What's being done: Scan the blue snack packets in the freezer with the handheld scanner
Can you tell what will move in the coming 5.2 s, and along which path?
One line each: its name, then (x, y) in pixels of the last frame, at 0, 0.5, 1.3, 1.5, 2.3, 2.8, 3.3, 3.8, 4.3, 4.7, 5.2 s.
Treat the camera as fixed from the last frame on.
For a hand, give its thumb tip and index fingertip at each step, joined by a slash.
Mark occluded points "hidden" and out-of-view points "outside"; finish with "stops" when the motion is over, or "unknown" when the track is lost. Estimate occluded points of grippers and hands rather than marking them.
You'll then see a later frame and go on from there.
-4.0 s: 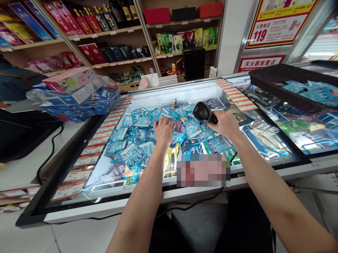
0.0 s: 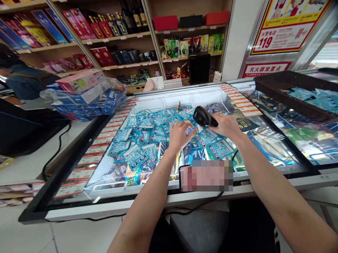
black handheld barcode scanner: (204, 117) (203, 119) (202, 124) (202, 124) (201, 125) (201, 125) (200, 125) (204, 120) (206, 118) (208, 116) (215, 107)
blue snack packet: (190, 130) (190, 129) (182, 123) (182, 123) (183, 122) (180, 120) (178, 120) hidden hidden hidden hidden
left hand: (197, 130)/(193, 129) (196, 135)/(191, 126) (181, 123)/(178, 116) (181, 123)/(177, 114) (182, 123)/(178, 115) (178, 122)/(173, 116) (176, 121)/(170, 117) (185, 126)/(183, 118) (182, 128)/(183, 125) (182, 125)/(182, 120) (217, 151)/(221, 131)
right hand: (210, 125)/(211, 118) (210, 127)/(210, 119) (209, 130)/(208, 123) (209, 131)/(207, 123) (208, 132)/(206, 125) (209, 131)/(206, 124) (208, 133)/(207, 125) (211, 128)/(212, 120) (212, 126)/(215, 120) (213, 124)/(216, 118) (219, 116)/(223, 111)

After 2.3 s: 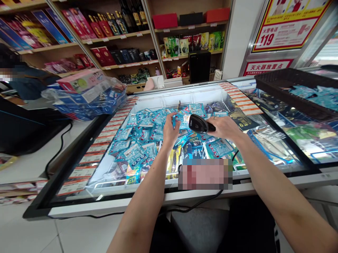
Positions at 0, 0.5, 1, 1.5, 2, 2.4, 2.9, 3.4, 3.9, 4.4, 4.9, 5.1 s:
black handheld barcode scanner: (200, 124) (200, 124) (200, 124) (203, 119) (205, 117) (207, 114) (214, 106) (218, 103) (211, 107) (210, 107) (205, 113) (202, 117)
left hand: (181, 122)/(177, 114) (177, 121)/(172, 115) (175, 120)/(169, 116) (184, 125)/(182, 117) (181, 127)/(183, 124) (181, 124)/(181, 119) (216, 150)/(220, 130) (205, 137)/(209, 126) (186, 112)/(184, 109) (198, 114)/(189, 108) (183, 115)/(180, 107) (181, 116)/(177, 109)
right hand: (208, 131)/(206, 123) (208, 130)/(206, 123) (207, 131)/(206, 124) (210, 127)/(211, 119) (211, 125)/(214, 119) (212, 123)/(216, 117) (218, 115)/(222, 110) (220, 113)/(224, 109) (215, 117)/(218, 110) (214, 117)/(218, 110) (210, 123)/(213, 117) (208, 125)/(210, 118)

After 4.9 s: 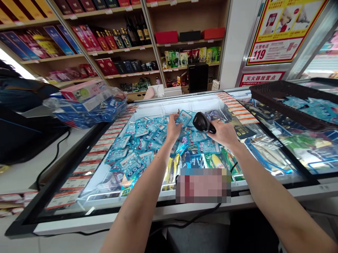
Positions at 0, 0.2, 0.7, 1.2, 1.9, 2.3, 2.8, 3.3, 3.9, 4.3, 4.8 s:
black handheld barcode scanner: (203, 123) (200, 126) (191, 125) (192, 128) (199, 122) (200, 122) (203, 121) (203, 121) (199, 123) (195, 129) (194, 129)
blue snack packet: (183, 118) (182, 120) (177, 120) (178, 120) (172, 124) hidden hidden hidden hidden hidden hidden
blue snack packet: hidden hidden hidden hidden hidden hidden (197, 136) (194, 137) (179, 124) stops
left hand: (182, 124)/(179, 117) (180, 125)/(176, 119) (178, 126)/(175, 118) (179, 126)/(176, 118) (172, 127)/(170, 119) (182, 131)/(183, 127) (181, 130)/(182, 130) (196, 146)/(193, 135) (177, 127)/(174, 122) stops
right hand: (208, 132)/(211, 126) (206, 134)/(208, 127) (197, 132)/(198, 124) (198, 136)/(200, 129) (205, 131)/(208, 125) (206, 131)/(208, 125) (207, 130)/(210, 124) (207, 129)/(210, 124) (205, 132)/(207, 126) (200, 136)/(201, 129) (201, 136)/(202, 129)

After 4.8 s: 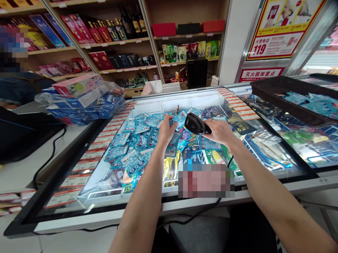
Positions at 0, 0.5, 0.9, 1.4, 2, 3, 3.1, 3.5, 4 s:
black handheld barcode scanner: (196, 124) (197, 124) (200, 119) (204, 115) (206, 114) (203, 115) (202, 116) (196, 122) (196, 123)
blue snack packet: (180, 119) (179, 118) (172, 123) hidden hidden hidden hidden hidden hidden
left hand: (177, 123)/(174, 119) (175, 122)/(173, 117) (171, 122)/(166, 113) (179, 128)/(180, 121) (180, 124)/(180, 121) (181, 119)/(175, 115) (179, 120)/(175, 117) (178, 122)/(175, 120) (178, 122)/(176, 121)
right hand: (203, 132)/(203, 124) (203, 132)/(204, 124) (206, 128)/(208, 122) (209, 125)/(212, 117) (210, 123)/(214, 116) (208, 124)/(212, 118) (207, 125)/(210, 119) (203, 131)/(204, 124) (202, 132)/(204, 124)

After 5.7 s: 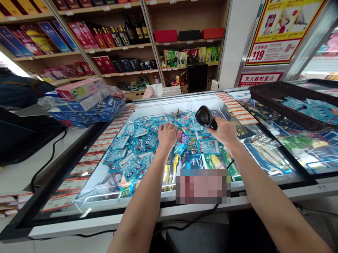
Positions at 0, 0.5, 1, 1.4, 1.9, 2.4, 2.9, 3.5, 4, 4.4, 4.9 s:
black handheld barcode scanner: (205, 117) (206, 116) (204, 119) (203, 119) (191, 130) (189, 134) (189, 134) (197, 124) (202, 118) stops
blue snack packet: hidden (187, 118) (188, 117) (189, 112) (178, 122) (177, 122) (176, 123) (166, 118) hidden hidden hidden
left hand: (179, 131)/(180, 129) (182, 124)/(182, 124) (187, 114)/(184, 118) (183, 112)/(182, 114) (171, 124)/(171, 124) (172, 127)/(172, 124) (171, 127)/(172, 124) (161, 124)/(161, 120) (177, 127)/(179, 121) (195, 134)/(194, 127) (191, 133)/(189, 124)
right hand: (210, 127)/(213, 120) (210, 126)/(214, 120) (209, 127)/(212, 123) (207, 128)/(210, 124) (198, 138)/(199, 131) (197, 140)/(197, 133) (197, 141)/(198, 134) (203, 133)/(205, 127) (207, 128)/(210, 121) stops

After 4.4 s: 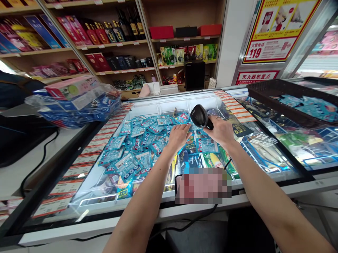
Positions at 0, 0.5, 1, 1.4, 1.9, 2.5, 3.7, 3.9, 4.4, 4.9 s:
black handheld barcode scanner: (200, 117) (200, 118) (194, 126) (193, 127) (193, 127) (200, 118) (201, 118) (201, 118) (197, 123) (193, 129)
blue snack packet: hidden (187, 128) (177, 122) (177, 122) (177, 122) (163, 122) (163, 127) (163, 127) hidden hidden
blue snack packet: (208, 145) (208, 145) (208, 145) (208, 145) (208, 145) (208, 145) (206, 144) (198, 138) (176, 126) (176, 126)
left hand: (193, 133)/(193, 126) (189, 132)/(187, 122) (175, 125)/(173, 120) (176, 126)/(173, 120) (176, 125)/(173, 120) (162, 125)/(158, 116) (206, 148)/(202, 138) (199, 142)/(195, 133) (175, 128)/(171, 125) (175, 128)/(172, 125)
right hand: (205, 126)/(208, 120) (205, 127)/(208, 120) (200, 135)/(203, 128) (200, 136)/(202, 129) (199, 135)/(202, 128) (205, 127)/(209, 121) (206, 127)/(210, 121) (206, 127)/(209, 122) (203, 132)/(205, 126) (200, 137)/(200, 130)

